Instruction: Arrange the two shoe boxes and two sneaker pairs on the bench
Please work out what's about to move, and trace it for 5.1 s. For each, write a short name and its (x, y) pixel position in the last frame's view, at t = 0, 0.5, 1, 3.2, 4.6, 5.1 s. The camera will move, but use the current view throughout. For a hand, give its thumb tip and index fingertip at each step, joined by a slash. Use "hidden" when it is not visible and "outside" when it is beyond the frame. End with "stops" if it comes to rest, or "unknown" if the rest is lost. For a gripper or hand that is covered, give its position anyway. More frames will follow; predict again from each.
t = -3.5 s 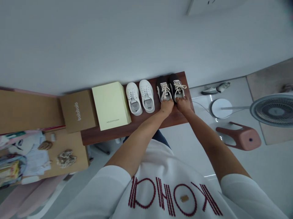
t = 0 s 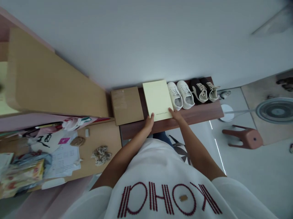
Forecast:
pale yellow shoe box: (158, 100) (163, 97) (156, 104) (161, 103) stops
black sneaker with cream laces: (199, 91) (199, 91) (199, 91) (210, 90) (200, 93) (200, 93)
left hand: (152, 112)/(152, 112) (170, 124)/(163, 112) (160, 127)/(160, 117) (206, 107)/(203, 101) (119, 133)/(122, 130) (119, 130)/(115, 126)

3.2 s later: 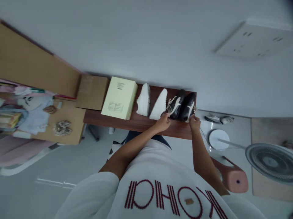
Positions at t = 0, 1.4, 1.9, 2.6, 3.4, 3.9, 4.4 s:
brown cardboard shoe box: (92, 92) (92, 92) (92, 92) (95, 94) (93, 94) (92, 93) (78, 90)
black sneaker with cream laces: (176, 105) (161, 105) stops
left hand: (168, 122)/(169, 115) (71, 116)/(76, 114) (75, 112)/(75, 108) (88, 101)/(87, 96) (83, 98)/(89, 97) (76, 99)/(88, 101) (77, 104)/(80, 96)

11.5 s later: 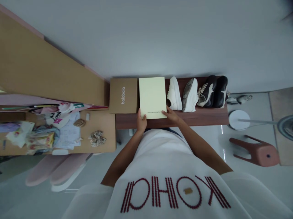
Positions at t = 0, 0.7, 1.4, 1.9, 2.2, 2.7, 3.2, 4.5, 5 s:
white sneaker: (190, 96) (190, 95) (192, 94) (186, 91) stops
black sneaker with cream laces: (221, 92) (221, 92) (221, 92) (221, 92) (221, 92) (221, 92) hidden (218, 88) (223, 86)
left hand: (147, 114)/(141, 109) (181, 111)/(171, 102) (184, 108)/(181, 107) (179, 105)/(179, 105) (178, 104)/(178, 104) (189, 104)/(189, 100) (206, 107)/(202, 102) (213, 102)/(211, 102) (220, 96)/(219, 95)
right hand: (161, 111)/(162, 105) (187, 109)/(190, 107) (184, 110)/(187, 108) (182, 107)/(183, 106) (181, 106)/(182, 105) (194, 104)/(195, 102) unknown

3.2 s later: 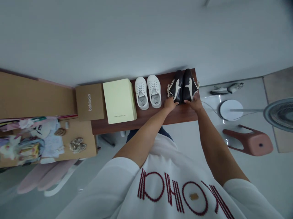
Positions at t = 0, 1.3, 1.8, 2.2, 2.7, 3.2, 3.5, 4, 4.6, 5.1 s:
white sneaker: (141, 93) (141, 93) (141, 93) (141, 93) (140, 91) (144, 92) (149, 89) (151, 91) stops
white sneaker: (154, 91) (154, 91) (154, 91) (154, 91) (153, 89) (158, 91) (164, 97) stops
black sneaker with cream laces: (176, 88) (176, 85) (176, 84) (175, 88) (175, 88) (175, 88) (175, 88) (175, 88) (176, 87) (178, 94)
left hand: (177, 104)/(174, 100) (182, 98)/(182, 99) (183, 93)/(184, 92) (152, 123)/(154, 121) (147, 105)/(147, 105) (141, 105)/(140, 107) (143, 102)/(142, 104) (150, 97)/(151, 97) (184, 101)/(185, 100) (181, 108)/(181, 107)

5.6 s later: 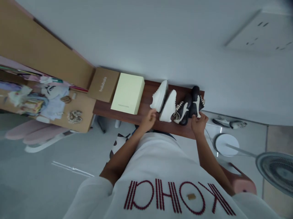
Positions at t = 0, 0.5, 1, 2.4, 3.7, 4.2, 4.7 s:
pale yellow shoe box: (128, 93) (129, 93) (138, 93) (137, 97) stops
left hand: (153, 117)/(155, 111) (114, 103)/(120, 105) (122, 113)/(127, 104) (92, 87)/(100, 91) unknown
right hand: (193, 116)/(197, 112) (137, 105)/(138, 105) (139, 102)/(145, 103) (104, 92)/(113, 92) (112, 95)/(122, 94) (111, 120)/(116, 117) (119, 122)/(122, 120)

